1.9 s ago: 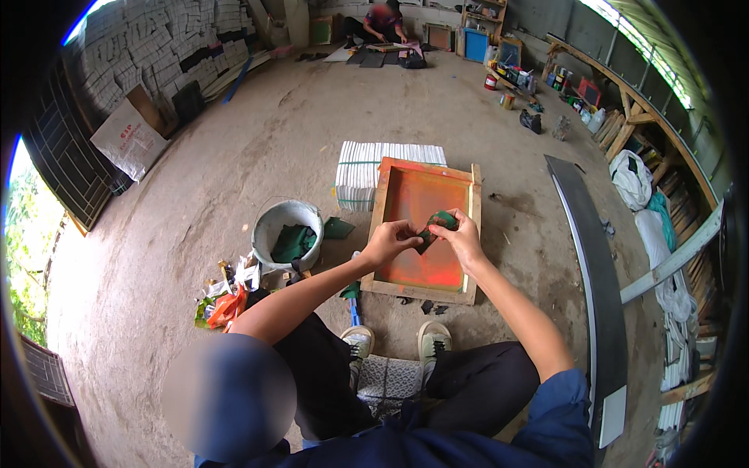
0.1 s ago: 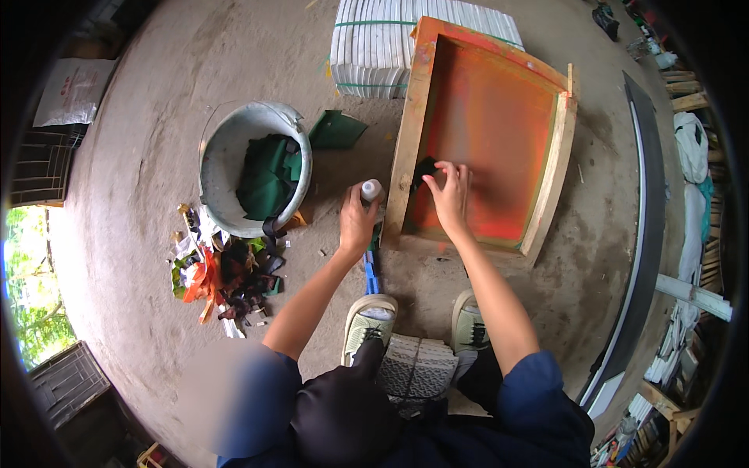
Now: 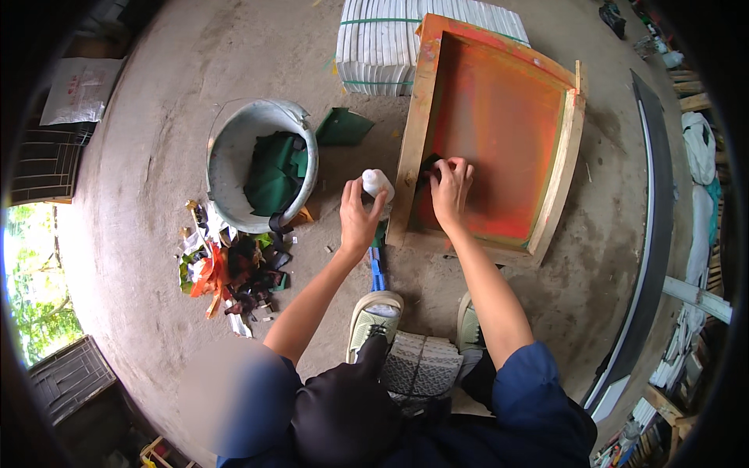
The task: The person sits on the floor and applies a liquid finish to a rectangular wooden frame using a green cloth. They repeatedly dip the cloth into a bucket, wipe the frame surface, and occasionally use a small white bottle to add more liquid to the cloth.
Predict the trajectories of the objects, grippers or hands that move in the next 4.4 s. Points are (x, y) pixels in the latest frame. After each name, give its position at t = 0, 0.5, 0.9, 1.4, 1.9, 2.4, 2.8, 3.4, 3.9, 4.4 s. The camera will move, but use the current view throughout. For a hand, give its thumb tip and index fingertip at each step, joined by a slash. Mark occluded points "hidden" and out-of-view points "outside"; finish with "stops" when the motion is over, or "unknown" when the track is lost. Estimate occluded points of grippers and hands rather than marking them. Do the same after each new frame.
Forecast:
small white plastic bottle: (377, 187) (411, 144) (376, 183) (390, 197) (390, 195) (440, 202) (473, 214) (465, 176) (376, 170) (382, 167)
ink-stained green cloth scrap: (428, 167) (434, 176) (434, 176) (429, 168) (433, 168) (484, 212) (519, 251) (515, 203) (507, 206) (502, 204)
left hand: (383, 191)/(368, 179) (408, 144)/(424, 124) (381, 197)/(380, 170) (394, 206)/(393, 192) (393, 204)/(393, 191) (448, 221)/(428, 194) (474, 232)/(450, 204) (461, 192)/(450, 164) (385, 174)/(375, 159) (401, 193)/(403, 172)
right hand: (429, 173)/(439, 164) (508, 150)/(505, 150) (449, 173)/(450, 168) (433, 163)/(442, 159) (432, 155)/(442, 148) (481, 177)/(471, 172) (506, 196)/(495, 190) (516, 191)/(512, 185) (470, 218)/(487, 203) (478, 215)/(484, 206)

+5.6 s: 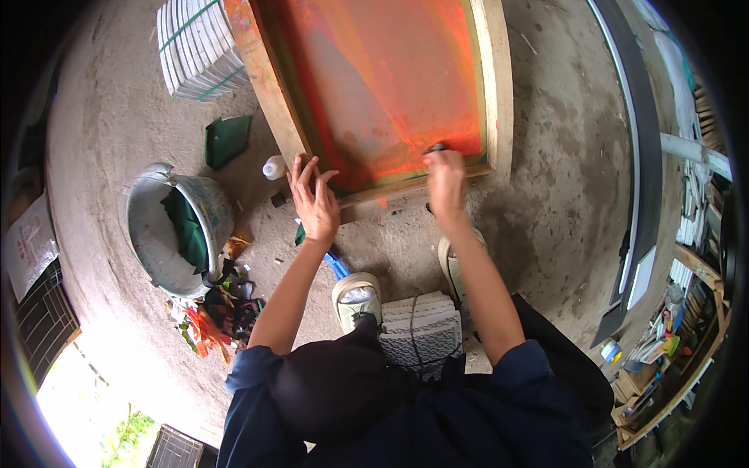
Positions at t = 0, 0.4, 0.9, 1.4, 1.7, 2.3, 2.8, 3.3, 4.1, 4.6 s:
ink-stained green cloth scrap: (437, 149) (406, 153) (473, 135) (430, 148) (468, 137) (468, 124) (423, 143) (433, 140) (470, 122) (460, 144)
right hand: (437, 162)/(432, 159) (405, 168)/(403, 165) (457, 144)/(452, 144) (434, 155)/(431, 152) (464, 146)/(464, 141) (458, 141)/(458, 125) (426, 153)/(426, 146) (433, 151)/(431, 139) (459, 137)/(456, 130) (451, 155)/(451, 148)

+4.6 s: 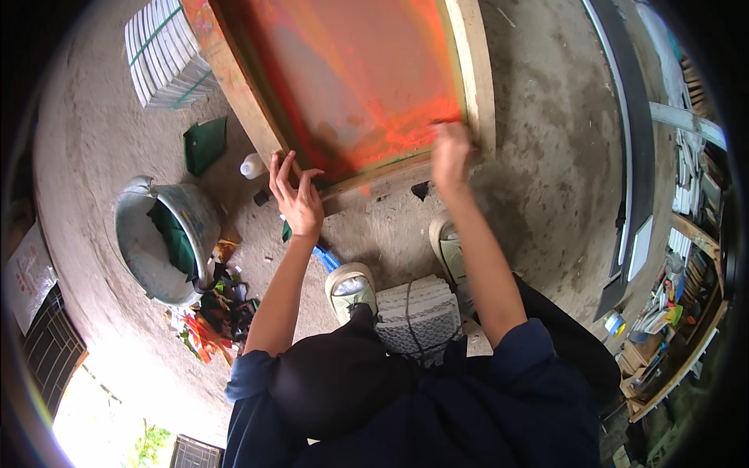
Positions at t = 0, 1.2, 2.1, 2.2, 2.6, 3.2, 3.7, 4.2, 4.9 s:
ink-stained green cloth scrap: (441, 124) (361, 145) (431, 127) (453, 118) (440, 129) (357, 151) (451, 109) (413, 136) (394, 137)
right hand: (433, 136)/(432, 129) (369, 153)/(370, 151) (429, 133)/(428, 132) (449, 125)/(445, 126) (430, 143)/(428, 137) (372, 150)/(367, 150) (433, 117)/(430, 118) (419, 135)/(415, 132) (395, 134)/(389, 131)

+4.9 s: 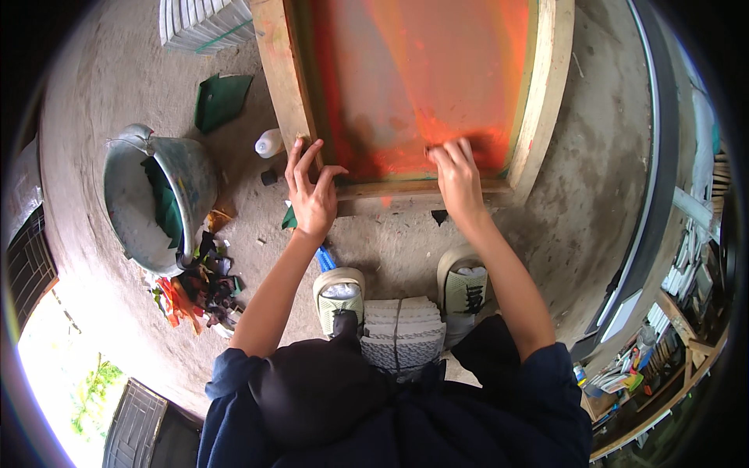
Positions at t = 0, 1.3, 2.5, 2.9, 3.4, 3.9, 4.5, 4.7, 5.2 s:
ink-stained green cloth scrap: (432, 151) (438, 159) (259, 219) (281, 245) (270, 240) stops
small green cloth scrap: (289, 218) (289, 218) (289, 218) (303, 217) (521, 149) (501, 142) (492, 143) (454, 134) (504, 127)
left hand: (323, 179)/(342, 172) (328, 177)/(340, 172) (248, 242)/(242, 233) (271, 248)/(268, 242) (335, 189)/(334, 182) (351, 173)/(354, 162) (348, 180)/(347, 171) stops
right hand: (433, 148)/(429, 143) (439, 154)/(438, 152) (288, 197)/(288, 193) (301, 199)/(299, 192) (524, 146)/(532, 148) (497, 154)/(504, 141) (454, 158)/(487, 144) (416, 159)/(446, 138) (504, 144)/(506, 131)

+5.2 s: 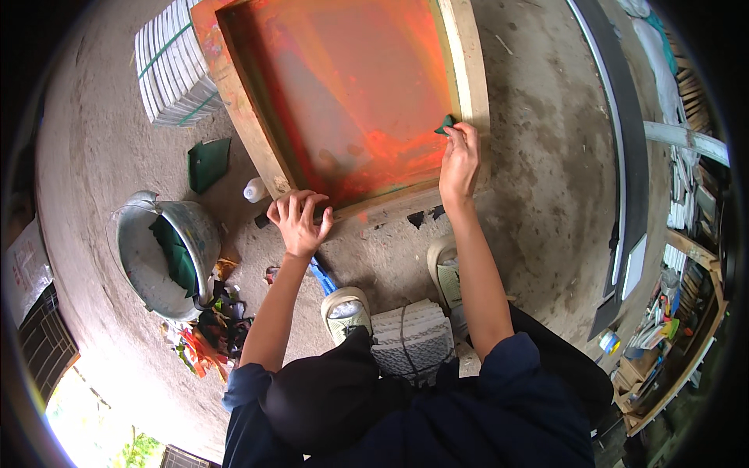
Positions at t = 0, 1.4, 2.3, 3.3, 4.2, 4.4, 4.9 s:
small green cloth scrap: (446, 125) (354, 166) (374, 110) (436, 150) (364, 184) (328, 197) (369, 174)
left hand: (327, 208)/(324, 199) (335, 213)/(325, 204) (338, 211)/(328, 204) (327, 214)/(327, 203) (318, 217)/(302, 208) stops
right hand: (453, 141)/(450, 128) (367, 177)/(357, 169) (378, 115)/(378, 110) (436, 169)/(433, 158) (375, 195)/(371, 189) (340, 202)/(335, 197) (377, 185)/(375, 179)

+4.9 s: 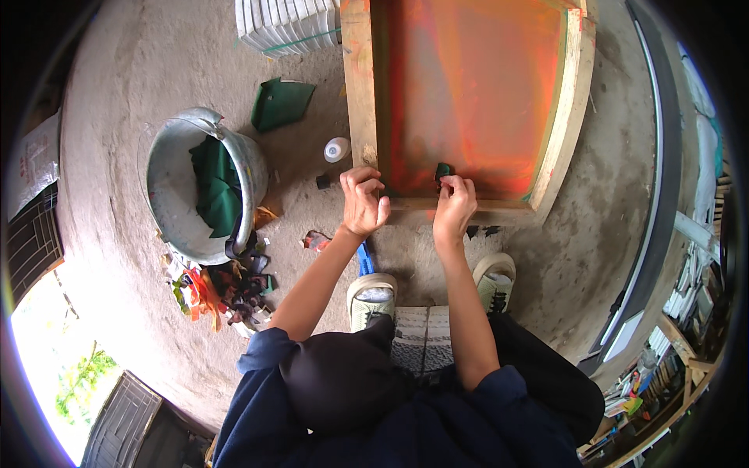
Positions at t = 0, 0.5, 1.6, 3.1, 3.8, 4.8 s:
small green cloth scrap: (444, 173) (403, 157) (404, 201) (398, 153) hidden hidden
left hand: (389, 196)/(377, 182) (391, 192)/(379, 179) (384, 212)/(344, 194) (386, 199)/(356, 180) stops
right hand: (445, 186)/(445, 179) (411, 166)/(411, 160) (419, 198)/(409, 198) (415, 160)/(403, 156) (423, 154)/(407, 145) (412, 179)/(401, 181)

